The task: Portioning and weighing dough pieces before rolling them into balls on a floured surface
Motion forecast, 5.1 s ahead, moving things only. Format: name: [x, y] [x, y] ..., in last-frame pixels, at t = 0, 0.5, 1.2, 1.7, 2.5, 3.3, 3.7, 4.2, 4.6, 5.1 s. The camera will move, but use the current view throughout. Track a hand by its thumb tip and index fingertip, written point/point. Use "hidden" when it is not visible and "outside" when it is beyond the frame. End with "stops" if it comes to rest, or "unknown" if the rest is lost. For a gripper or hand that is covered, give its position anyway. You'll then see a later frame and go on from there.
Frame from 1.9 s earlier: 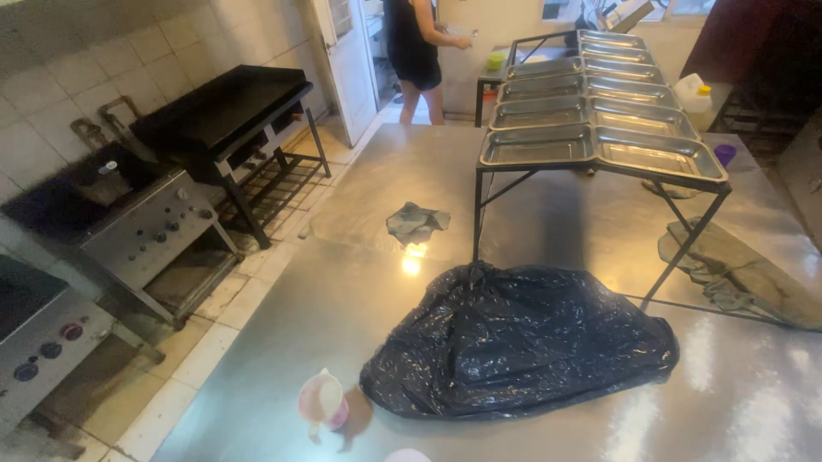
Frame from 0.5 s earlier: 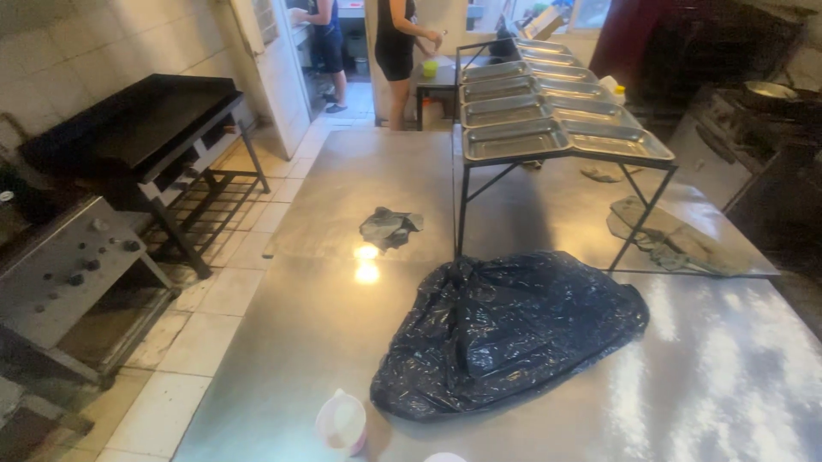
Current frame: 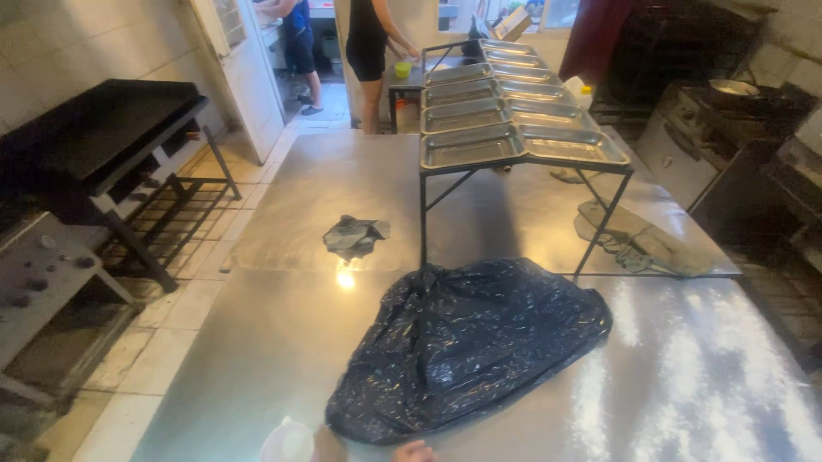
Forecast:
black plastic bag: [465, 344] [470, 345] [491, 304] [491, 304] [496, 299] [454, 322] stops
large dough mass: hidden hidden [504, 370] [508, 383] [501, 400] [501, 400] [501, 400] [514, 372] [505, 376] [504, 358]
dough scraper with wooden handle: hidden hidden outside outside [567, 442] outside outside outside [551, 405] [525, 440]

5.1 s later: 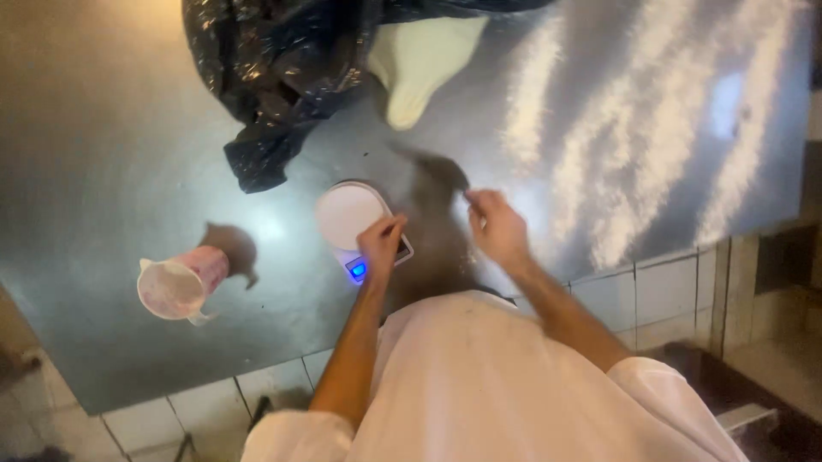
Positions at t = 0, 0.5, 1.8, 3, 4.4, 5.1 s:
large dough mass: [421, 62] [421, 62] [413, 96] [414, 139] stops
dough scraper with wooden handle: [450, 180] [485, 278] [421, 112] [520, 276] [499, 282] [523, 282]
portioned dough ball: hidden hidden hidden [387, 264] [349, 216] [349, 216]
left hand: [404, 223]/[399, 219] [412, 261]/[412, 260] [427, 147]/[420, 137] [402, 271]/[376, 256] [416, 302]/[413, 290] [354, 337]/[355, 335]
right hand: [470, 214]/[466, 197] [484, 323]/[491, 309] [441, 100]/[428, 101] [546, 299]/[551, 285] [531, 319]/[500, 318] [538, 312]/[545, 302]

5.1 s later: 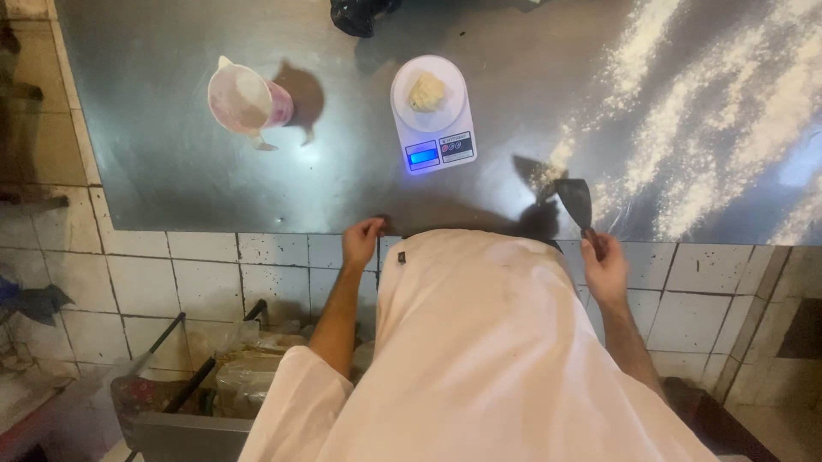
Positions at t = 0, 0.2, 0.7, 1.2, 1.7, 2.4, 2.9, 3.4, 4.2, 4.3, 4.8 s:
dough scraper with wooden handle: [577, 207] [554, 183] [423, 92] [408, 71] [575, 102] [557, 149] [417, 73] [408, 75] [535, 161] [527, 161] [532, 147]
small dough scrap: hidden hidden hidden hidden [375, 223] [371, 166] hidden hidden hidden [355, 172] hidden
left hand: [386, 220]/[386, 220] [390, 201]/[387, 201] [385, 108]/[388, 87] [409, 124]/[412, 99] [375, 218]/[374, 205] [378, 175]/[367, 155] [389, 101]/[380, 76] [405, 110]/[403, 101] [377, 159]/[366, 177] [376, 167]/[364, 169] [365, 136]/[382, 166]
right hand: [584, 240]/[593, 233] [564, 215]/[575, 200] [447, 106]/[447, 102] [417, 93]/[424, 99] [585, 138]/[581, 132] [574, 187]/[580, 172] [437, 86]/[447, 84] [418, 93]/[433, 87] [544, 203]/[557, 188] [542, 201]/[554, 185] [541, 184]/[556, 169]

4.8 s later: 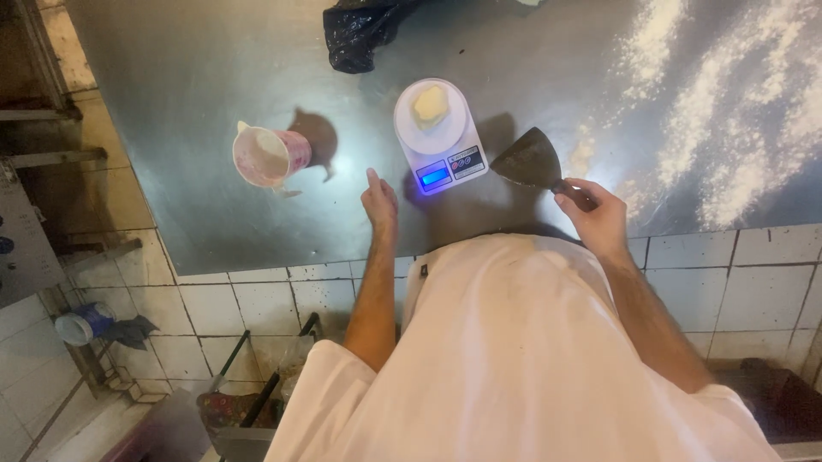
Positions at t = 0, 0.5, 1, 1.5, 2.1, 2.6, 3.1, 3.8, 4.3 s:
dough scraper with wooden handle: [536, 164] [511, 126] [479, 120] [427, 121] [421, 124] [524, 194] [533, 150] [546, 127] [546, 127]
small dough scrap: hidden hidden hidden hidden hidden [398, 201] [422, 206] [459, 213] [452, 230]
left hand: [373, 170]/[394, 196] [429, 137]/[404, 112] [430, 129]/[411, 115] [419, 132]/[416, 131] [431, 144]/[427, 147] [402, 202]/[403, 195] [421, 121]/[418, 117] [464, 210]/[457, 191] [456, 232]/[443, 203]
right hand: [553, 198]/[567, 180] [533, 161]/[544, 140] [510, 146]/[511, 125] [448, 134]/[449, 139] [443, 125]/[445, 130] [547, 218]/[552, 198] [549, 187]/[562, 168] [510, 203]/[506, 175] [457, 228]/[461, 223]

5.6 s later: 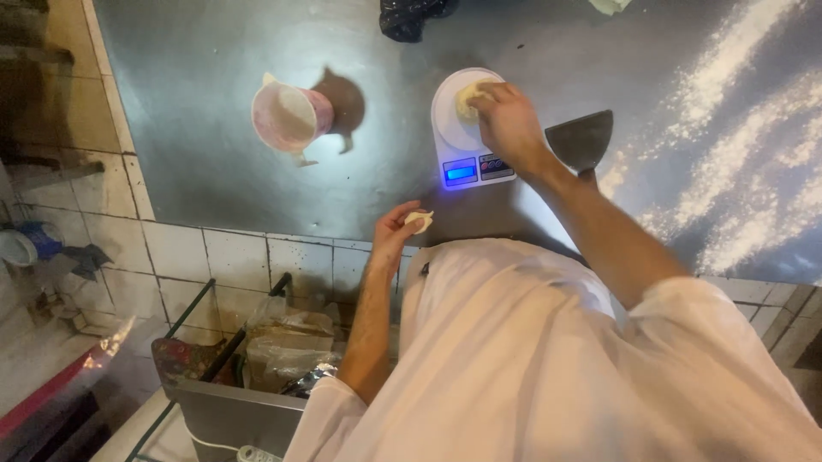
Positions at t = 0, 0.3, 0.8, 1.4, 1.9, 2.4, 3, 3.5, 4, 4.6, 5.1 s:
portioned dough ball: [470, 101] [473, 97] [473, 97] [477, 97] [502, 130] [492, 176] [502, 242] [491, 225] [463, 300] [410, 357] outside
small dough scrap: [419, 221] [473, 194] [572, 167] [560, 30] stops
left hand: [421, 219]/[418, 202] [458, 203]/[457, 171] [451, 215]/[450, 195] [469, 122]/[471, 94] [461, 122]/[456, 111] [458, 134]/[481, 152] [448, 192]/[494, 137] [460, 172]/[500, 157] [367, 318]/[390, 227] [347, 335]/[362, 278] outside
right hand: [487, 112]/[474, 103] [487, 206]/[484, 174] [569, 175]/[584, 160] [548, 117]/[567, 94] [484, 136]/[501, 115] [503, 185]/[503, 158] [515, 237]/[506, 220] [485, 248]/[492, 235] [483, 293]/[463, 270] [443, 338]/[429, 318] outside/[705, 450]

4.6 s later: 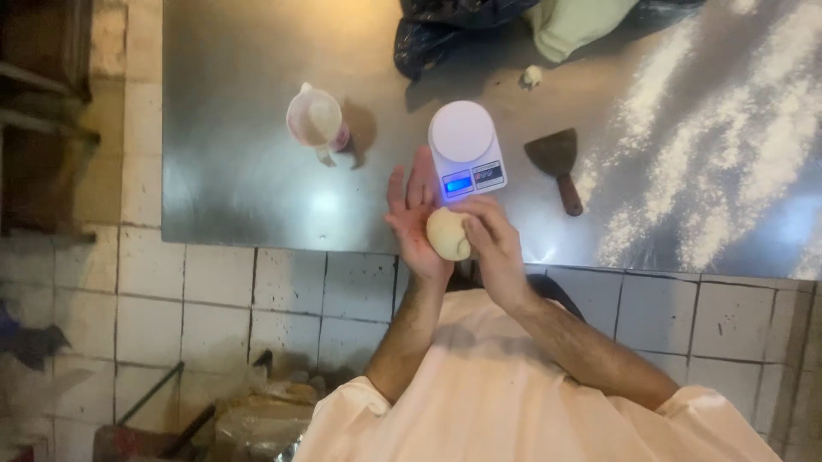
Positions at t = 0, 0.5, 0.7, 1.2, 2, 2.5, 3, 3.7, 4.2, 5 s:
portioned dough ball: [448, 234] [710, 344] [737, 348] outside outside outside outside outside outside outside
left hand: [389, 217]/[404, 165] [721, 361]/[735, 321] [718, 316]/[722, 321] outside outside outside outside outside outside [601, 355]/[591, 356]
right hand: [477, 215]/[462, 208] [780, 315]/[740, 319] [789, 381]/[772, 375] outside outside outside outside outside outside [755, 167]/[738, 164]

